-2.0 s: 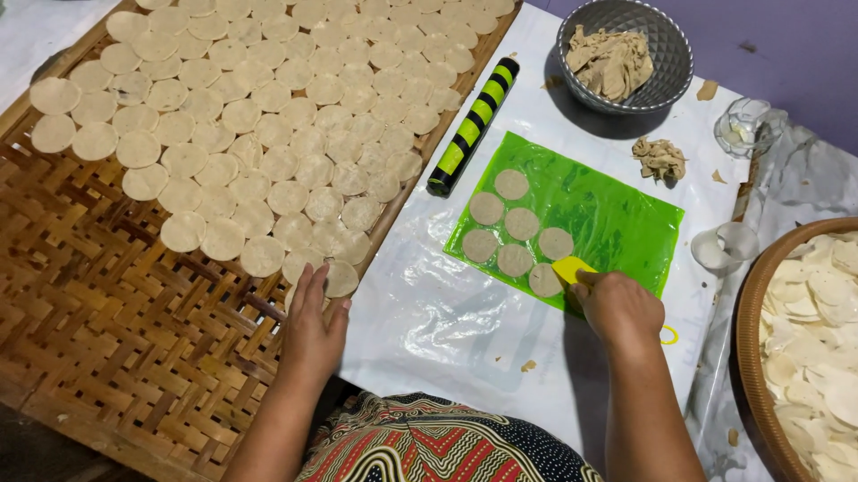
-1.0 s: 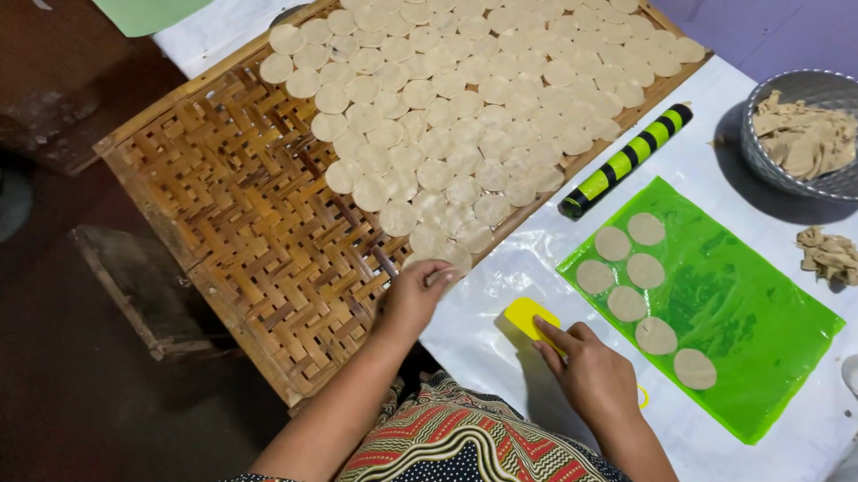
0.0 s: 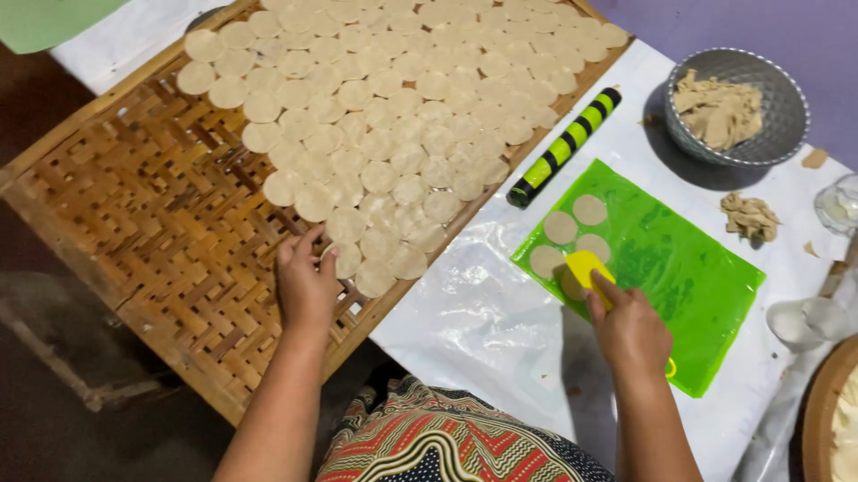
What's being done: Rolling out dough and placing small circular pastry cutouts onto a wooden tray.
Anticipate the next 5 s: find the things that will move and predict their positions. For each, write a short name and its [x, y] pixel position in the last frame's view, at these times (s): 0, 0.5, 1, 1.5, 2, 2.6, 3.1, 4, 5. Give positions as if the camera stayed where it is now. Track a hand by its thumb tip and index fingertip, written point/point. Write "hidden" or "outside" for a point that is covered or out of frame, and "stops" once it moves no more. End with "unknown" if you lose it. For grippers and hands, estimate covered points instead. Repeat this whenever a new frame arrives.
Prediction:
yellow plastic spatula: [594, 276] [611, 239] [582, 230] [470, 285] [482, 287] [626, 281] [628, 281] [503, 302] [514, 304]
round pastry cutout: [590, 209] [590, 209] [568, 209] [427, 269] [315, 237] [331, 242] stops
round pastry cutout: [594, 248] [594, 248] [594, 248] [594, 248] [594, 248] [594, 248] [594, 248] [470, 290] [291, 219]
left hand: [338, 255]/[324, 230] [369, 258]/[359, 236] [428, 268]/[437, 257] [413, 270]/[414, 263] [296, 238]/[301, 233] [312, 243]/[300, 223] [416, 273]/[417, 251] [456, 283]/[461, 282] [268, 221]/[273, 216]
right hand: [589, 296]/[594, 280] [607, 250]/[609, 246] [578, 253]/[583, 228] [474, 307]/[475, 283] [488, 310]/[489, 287] [624, 305]/[628, 290] [629, 295]/[627, 288] [507, 327]/[501, 302] [519, 329]/[519, 309]

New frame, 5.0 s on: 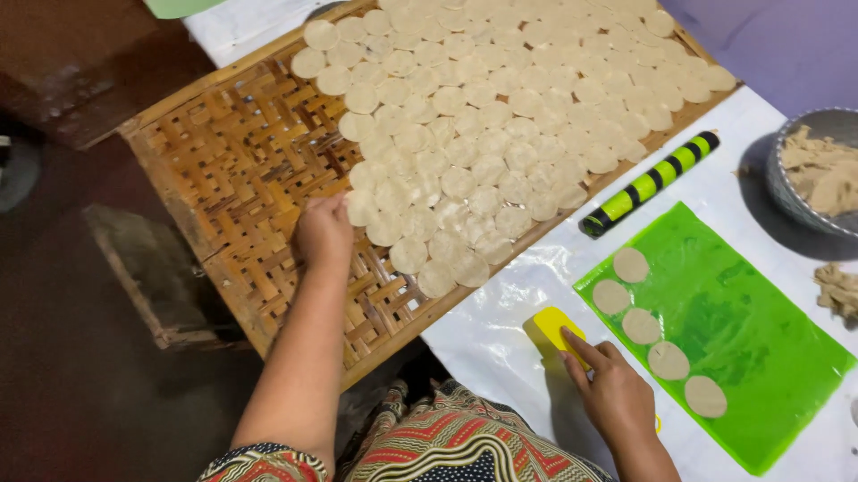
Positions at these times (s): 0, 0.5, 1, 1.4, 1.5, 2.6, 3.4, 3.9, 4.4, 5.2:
yellow plastic spatula: [562, 332] [781, 474] [751, 463] [672, 398] [629, 389] [561, 344] [702, 424] [715, 400] [581, 355] [567, 338]
round pastry cutout: [359, 208] [372, 221] stops
round pastry cutout: [705, 396] [705, 396] [705, 396] [639, 364] [592, 355] [363, 205] [342, 200] stops
round pastry cutout: [669, 361] [669, 361] [669, 361] [669, 361] [669, 361] [669, 361] [669, 361] [685, 372] [543, 335] [348, 167]
left hand: [340, 207]/[344, 202] [472, 267]/[478, 247] [529, 326]/[539, 307] [542, 328]/[553, 334] [543, 322]/[558, 344] [349, 198]/[355, 197] [432, 250]/[438, 235] [502, 294]/[513, 282] [534, 317]/[539, 316] [348, 166]/[342, 129]
right hand: [564, 358]/[566, 338] outside outside/[750, 474] [669, 431]/[676, 405] [631, 422]/[631, 391] [562, 370]/[569, 349] [703, 447]/[707, 437] [706, 422]/[712, 408] [586, 383]/[582, 356] [572, 368]/[574, 345]

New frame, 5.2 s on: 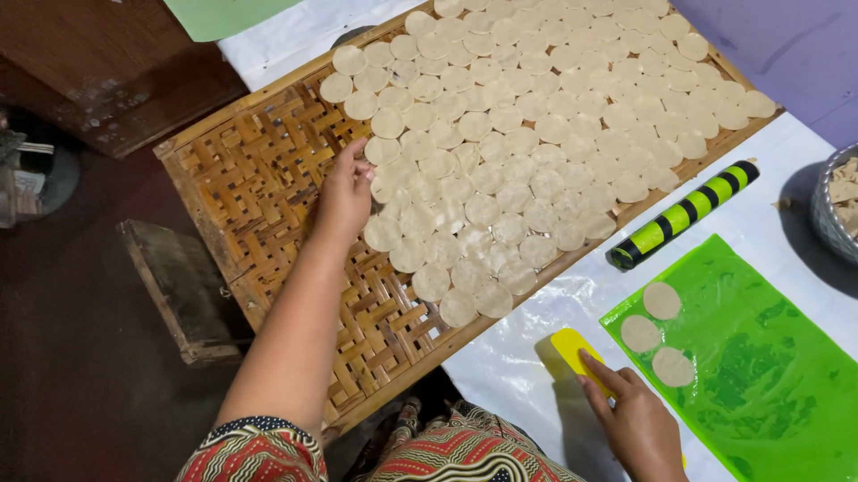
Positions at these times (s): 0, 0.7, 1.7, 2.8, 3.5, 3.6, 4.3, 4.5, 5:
yellow plastic spatula: [578, 353] [636, 340] [677, 320] [570, 306] [720, 379] [758, 414] [702, 392] [694, 372] [588, 344]
round pastry cutout: [367, 175] hidden [387, 179] stops
round pastry cutout: [661, 300] [661, 300] [663, 295] [364, 165] [367, 156] stops
round pastry cutout: [673, 367] [673, 367] [673, 367] [673, 367] [673, 367] [673, 367] [685, 362] [679, 346] [560, 316]
left hand: [367, 175]/[363, 139] [355, 182]/[345, 141] [526, 297]/[531, 278] [363, 167]/[362, 156] [380, 167]/[363, 145] [414, 191]/[404, 165] [561, 318]/[564, 292] [564, 324]/[571, 322] [557, 318]/[554, 312]
right hand: [582, 385]/[585, 361] [634, 370]/[641, 351] [664, 335]/[672, 321] [571, 333]/[576, 313] [710, 406]/[725, 390] [747, 436]/[764, 427] [694, 411]/[700, 396] [683, 396]/[692, 372] [588, 373]/[595, 350]

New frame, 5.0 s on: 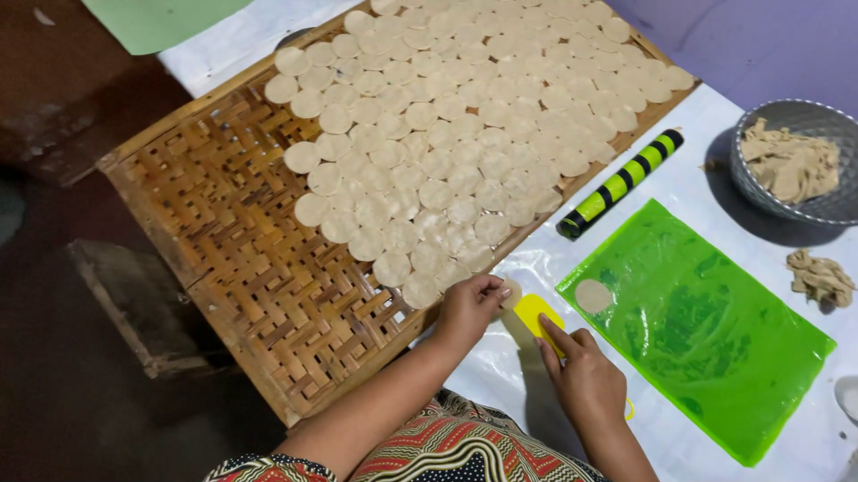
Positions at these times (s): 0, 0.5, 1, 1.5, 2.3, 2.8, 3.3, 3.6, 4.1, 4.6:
yellow plastic spatula: [539, 317] [541, 327] [547, 323] [621, 336] [554, 312] [532, 301] [538, 297] [542, 292] [680, 341] [830, 448]
round pastry cutout: [507, 293] [316, 197] [290, 188] [294, 184] [294, 184] [294, 184] [294, 184] [294, 184] [294, 184] hidden
round pastry cutout: [594, 296] [594, 296] [594, 296] [594, 296] [523, 299] [385, 210] [311, 136] [309, 131] [321, 131] hidden
left hand: [507, 296]/[504, 291] [316, 200]/[322, 191] [273, 190]/[277, 185] [330, 203]/[317, 182] [506, 288]/[511, 292] [389, 209]/[391, 200] [302, 134]/[305, 132] [294, 129]/[298, 126] [454, 190]/[454, 171] [614, 306]/[619, 279]
right hand: [541, 345]/[547, 323] [547, 354]/[552, 333] [552, 353]/[559, 334] [628, 359]/[618, 348] [551, 339]/[553, 314] [538, 332]/[542, 308] [550, 330]/[550, 308] [550, 327]/[553, 304] [660, 377]/[690, 352] [774, 466]/[816, 458]

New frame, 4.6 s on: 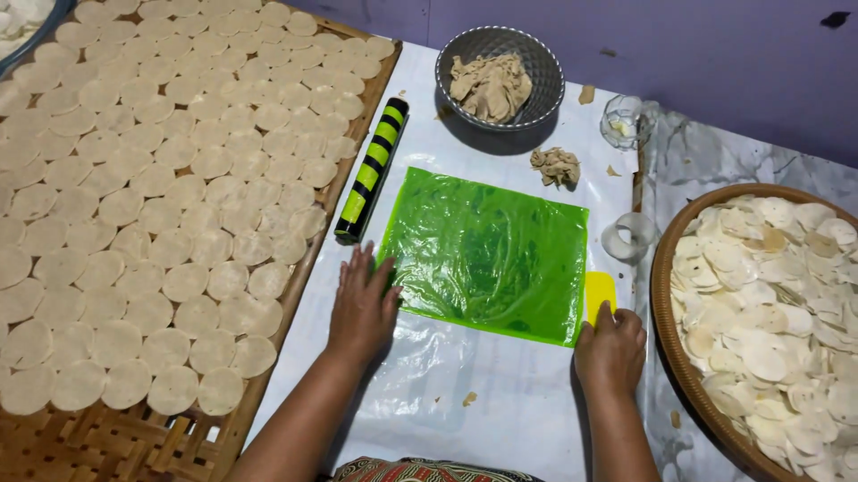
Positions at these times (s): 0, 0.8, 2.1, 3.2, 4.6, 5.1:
yellow plastic spatula: [601, 297] [616, 305] stops
green and black striped rolling pin: [371, 170] [382, 154] [492, 242] [548, 192] [493, 239] [500, 246]
small lump of dough scraps: [555, 166] [541, 165] [498, 251] [497, 246] [498, 232] [501, 233]
left hand: [400, 287]/[394, 260] [387, 205]/[359, 183] [472, 214]/[466, 195] [494, 278]/[496, 258] [457, 211]/[453, 190] [461, 208]/[447, 176]
right hand: [584, 329]/[603, 305] [539, 165]/[538, 157] [525, 217]/[536, 201] [561, 250]/[575, 231] [523, 227]/[545, 206] [543, 210]/[559, 204]

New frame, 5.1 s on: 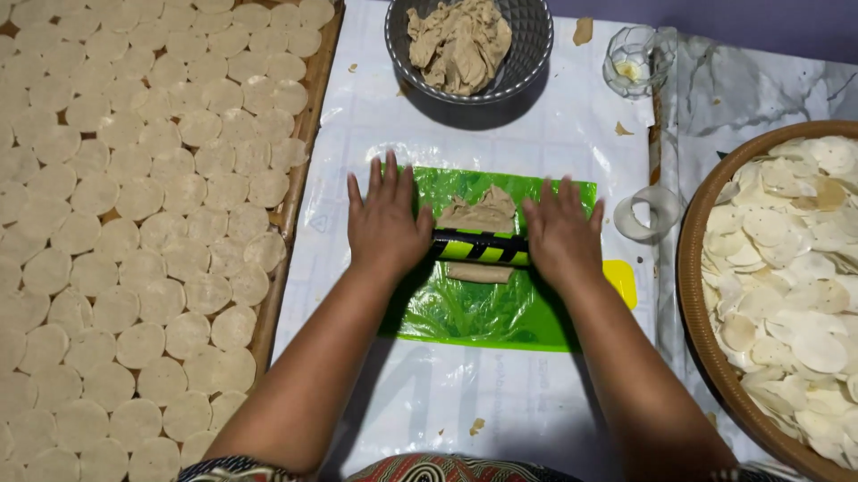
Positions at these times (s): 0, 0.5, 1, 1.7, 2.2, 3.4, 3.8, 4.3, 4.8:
green and black striped rolling pin: [479, 248] [468, 280] [468, 327] [473, 278] [471, 303] [462, 351] [460, 353] [463, 258] [465, 257]
small lump of dough scraps: [479, 233] [472, 250] [475, 271] [475, 271] [475, 272] [476, 260] [471, 287] [471, 297] [468, 289]
left hand: [428, 209]/[409, 170] [422, 241]/[415, 198] [417, 338]/[424, 300] [440, 235]/[430, 203] [432, 284]/[432, 247] [436, 371]/[431, 324] [425, 368]/[422, 330] [439, 273]/[439, 227] [429, 245]/[420, 211]
right hand: [524, 201]/[545, 184] [507, 231]/[526, 202] [505, 346]/[523, 306] [501, 240]/[518, 206] [509, 281]/[530, 247] [478, 220]/[490, 186] [504, 301]/[509, 295] [508, 246]/[522, 221] [497, 237]/[529, 206]

